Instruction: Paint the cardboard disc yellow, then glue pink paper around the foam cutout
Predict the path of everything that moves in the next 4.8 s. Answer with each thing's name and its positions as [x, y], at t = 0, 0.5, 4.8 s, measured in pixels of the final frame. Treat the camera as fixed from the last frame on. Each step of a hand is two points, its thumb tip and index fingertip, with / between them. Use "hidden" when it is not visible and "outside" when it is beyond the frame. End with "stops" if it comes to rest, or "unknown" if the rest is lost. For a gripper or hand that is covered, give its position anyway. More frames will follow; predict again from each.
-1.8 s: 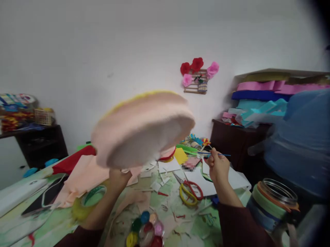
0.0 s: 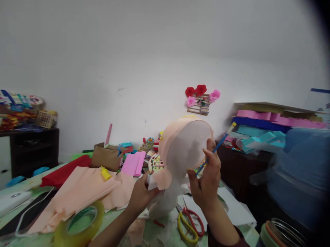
blue paintbrush: [216, 149] [178, 141] hidden
right hand: [189, 168]/[202, 150] [160, 161]/[165, 145] [187, 214]/[188, 207]

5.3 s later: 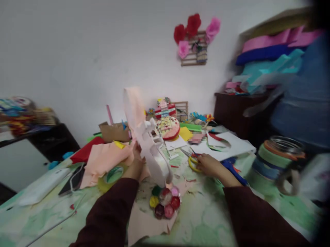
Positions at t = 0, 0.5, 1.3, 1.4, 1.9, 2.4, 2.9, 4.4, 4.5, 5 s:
lute-shaped foam cutout with yellow disc: hidden [152, 126] [178, 132] [179, 135] [187, 151] [176, 153] [172, 153] [165, 129] [166, 126] [167, 124]
right hand: [197, 166]/[198, 164] [177, 134]/[181, 127] [197, 105]/[195, 102] [194, 105]/[192, 102] [180, 119]/[179, 119] [175, 119]/[174, 118] [173, 116]/[170, 113] [188, 127]/[186, 114] [188, 129]/[186, 119] [189, 134]/[188, 125]

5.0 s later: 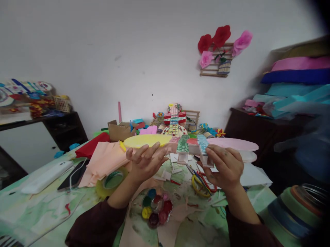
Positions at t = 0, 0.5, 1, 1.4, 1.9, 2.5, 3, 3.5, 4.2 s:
lute-shaped foam cutout with yellow disc: [180, 144] [183, 146] [183, 154] [183, 159] [181, 154] [187, 151] [186, 159] [180, 151] [183, 153]
left hand: [165, 156]/[166, 151] [162, 158]/[165, 148] [160, 161]/[165, 156] [156, 163]/[158, 159] [153, 158]/[158, 151] [151, 160]/[160, 157] [143, 157]/[143, 158] [139, 159]/[138, 145] [119, 147]/[117, 140]
right hand: [204, 161]/[205, 152] [207, 161]/[208, 151] [204, 162]/[207, 146] [199, 141]/[196, 127] [192, 130]/[188, 121] [193, 118]/[191, 110] [202, 128]/[203, 125] [206, 129]/[206, 128] [207, 132]/[206, 132]

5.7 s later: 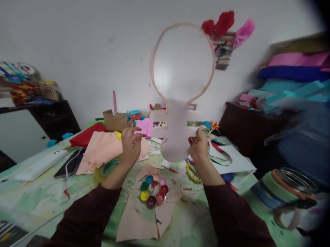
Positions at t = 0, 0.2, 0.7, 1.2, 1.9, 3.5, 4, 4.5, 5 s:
lute-shaped foam cutout with yellow disc: [178, 96] [174, 108] [173, 123] [174, 111] hidden hidden [177, 156] [161, 157] [146, 158]
left hand: [141, 133]/[146, 134] [142, 129]/[143, 125] [157, 137]/[159, 136] [160, 146]/[160, 134] unknown
right hand: [199, 125]/[196, 131] [194, 133]/[191, 137] [189, 139]/[186, 143] [192, 137]/[186, 139] [189, 166]/[189, 161] unknown

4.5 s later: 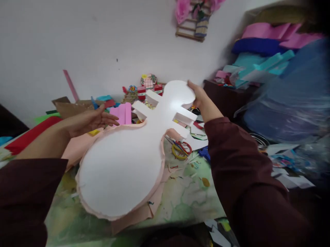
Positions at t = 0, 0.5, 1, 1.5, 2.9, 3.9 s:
lute-shaped foam cutout with yellow disc: [144, 144] [129, 149] [141, 141] [152, 134] [154, 121] [156, 118]
left hand: [102, 104]/[116, 120] [129, 126]/[132, 136] [128, 128]/[133, 137] [36, 90]/[89, 100] [127, 121]/[136, 120] [91, 109]/[106, 108]
right hand: [188, 82]/[183, 88] [168, 100]/[165, 103] unknown

